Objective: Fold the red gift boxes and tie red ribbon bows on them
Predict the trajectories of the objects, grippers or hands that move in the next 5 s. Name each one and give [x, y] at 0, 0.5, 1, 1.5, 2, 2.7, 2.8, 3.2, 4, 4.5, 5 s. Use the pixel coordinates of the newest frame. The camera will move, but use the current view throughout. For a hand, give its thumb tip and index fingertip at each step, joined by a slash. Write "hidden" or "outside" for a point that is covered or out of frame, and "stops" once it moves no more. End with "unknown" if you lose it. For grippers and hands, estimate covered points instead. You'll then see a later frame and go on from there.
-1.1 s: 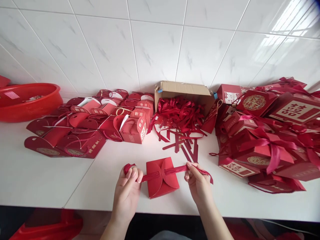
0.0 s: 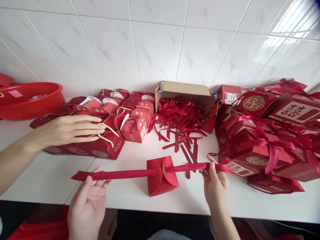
red satin ribbon: [161, 171] [159, 180] [162, 168] [162, 135] [153, 132] [161, 132] [162, 130] [156, 146] [153, 145] [161, 171] [162, 172]
left hand: [91, 172]/[99, 167] [99, 145]/[104, 138] [139, 135]/[142, 143] [160, 144]/[162, 147] [156, 143]/[156, 145] [161, 141]/[155, 151] [162, 139]/[156, 149] [155, 142]/[157, 146] [135, 163]/[138, 144] [99, 193]/[103, 194] [153, 174]/[147, 167]
right hand: [211, 162]/[207, 157] [213, 135]/[207, 133] [186, 124]/[184, 138] [167, 136]/[156, 145] [164, 131]/[159, 124] [166, 126]/[162, 132] [164, 133]/[158, 142] [162, 142]/[153, 148] [185, 140]/[174, 139] [204, 168]/[205, 162] [172, 169]/[179, 173]

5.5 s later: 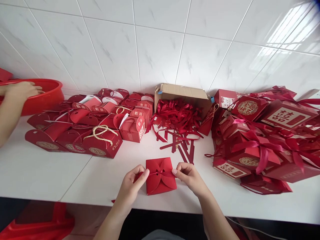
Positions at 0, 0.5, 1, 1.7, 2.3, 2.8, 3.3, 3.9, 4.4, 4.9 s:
red satin ribbon: [160, 172] [162, 173] [173, 167] [165, 172] [159, 173] [166, 164] [162, 169] [163, 170] [164, 165] [162, 173]
left hand: [151, 170]/[139, 183] [149, 173]/[144, 176] [167, 165]/[166, 166] [159, 173]/[161, 167] [149, 172]/[140, 186] [160, 147]/[171, 154] [158, 171]/[159, 171] [156, 170]/[156, 175] [158, 163]/[159, 163] [157, 169]/[160, 170]
right hand: [172, 170]/[182, 178] [184, 170]/[183, 179] [180, 168]/[179, 169] [166, 173]/[164, 175] [165, 167]/[165, 173] [164, 170]/[165, 180] [165, 167]/[172, 166] [165, 173]/[161, 174] [165, 166]/[161, 175] [175, 170]/[171, 169]

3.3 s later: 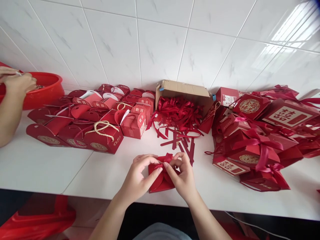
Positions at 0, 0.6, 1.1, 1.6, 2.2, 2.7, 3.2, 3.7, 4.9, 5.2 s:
red satin ribbon: [163, 165] [164, 165] [165, 161] [162, 169] [162, 167] [157, 172] [159, 172] [160, 171] [161, 172] [160, 174]
left hand: [159, 166]/[160, 166] [157, 165]/[157, 170] [159, 159]/[160, 158] [158, 165]/[161, 166] [157, 165]/[161, 166] [154, 158]/[156, 163] [158, 165]/[157, 166] [158, 166]/[153, 164] [161, 171]/[158, 172] [159, 176]/[160, 177]
right hand: [166, 162]/[173, 162] [166, 168]/[162, 170] [166, 161]/[162, 170] [176, 166]/[171, 164] [168, 161]/[163, 158] [164, 176]/[152, 177] [166, 175]/[154, 179] [165, 175]/[154, 179] [165, 178]/[154, 179] [165, 178]/[157, 181]

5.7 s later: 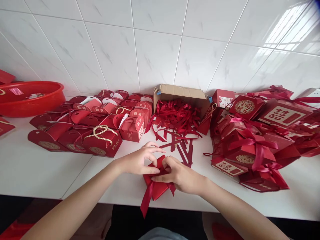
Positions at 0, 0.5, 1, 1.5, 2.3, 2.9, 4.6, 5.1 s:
red gift box with petal flaps: [158, 179] [160, 179] [160, 178] [161, 177] [160, 178] [162, 179] outside [262, 116]
red satin ribbon: [158, 174] [158, 171] [161, 171] [161, 171] [163, 173] [162, 173] outside [269, 101]
left hand: [158, 173]/[152, 174] [161, 166]/[153, 167] [164, 168]/[158, 173] [165, 176]/[162, 171] [162, 171]/[157, 177] [164, 174]/[147, 173] [135, 163]/[138, 160] [115, 153]/[89, 142]
right hand: [161, 181]/[152, 182] [162, 181]/[155, 184] [172, 166]/[172, 169] [174, 166]/[172, 159] [172, 169]/[177, 175] [175, 170]/[180, 176] outside unknown

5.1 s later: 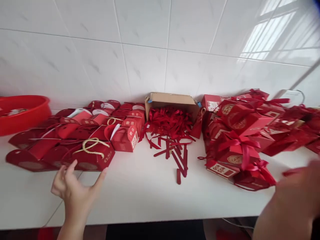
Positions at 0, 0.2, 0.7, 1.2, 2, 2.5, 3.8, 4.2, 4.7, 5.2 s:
red gift box with gold rope handles: [90, 156] [90, 156] [122, 176] [144, 174] [146, 176] [146, 178] [146, 179] [145, 180] [143, 184] [143, 184]
red satin ribbon: hidden hidden hidden [178, 144] [197, 152] [206, 211] [179, 195] [173, 167] [157, 194] [152, 188]
left hand: [106, 168]/[78, 159] [99, 163]/[66, 156] [121, 188]/[109, 166] [137, 198]/[149, 196] [136, 165]/[143, 160] [139, 168]/[145, 159] [144, 168]/[149, 169] [138, 180]/[135, 175] [125, 179]/[121, 177] [126, 181]/[124, 175]

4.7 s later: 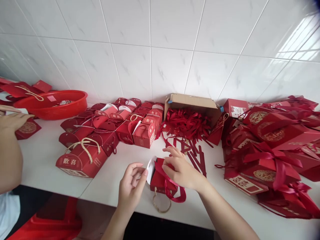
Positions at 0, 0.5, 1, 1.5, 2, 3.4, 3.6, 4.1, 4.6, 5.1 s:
red satin ribbon: [175, 190] [171, 184] [166, 172] [165, 169] [164, 169] [167, 171] stops
left hand: [147, 170]/[143, 167] [148, 172]/[145, 166] [145, 168]/[146, 163] [142, 182]/[144, 185] [143, 162]/[147, 156] [146, 167]/[150, 170] [148, 169]/[151, 171] [150, 173]/[151, 180] [138, 164]/[140, 165] [125, 160]/[129, 163]
right hand: [165, 167]/[168, 175] [160, 166]/[164, 175] [165, 160]/[162, 159] [179, 189]/[175, 186] [186, 177]/[189, 165] [185, 177]/[183, 184] [189, 173]/[185, 174] [187, 163]/[191, 171] [195, 166]/[196, 164] [206, 163]/[204, 164]

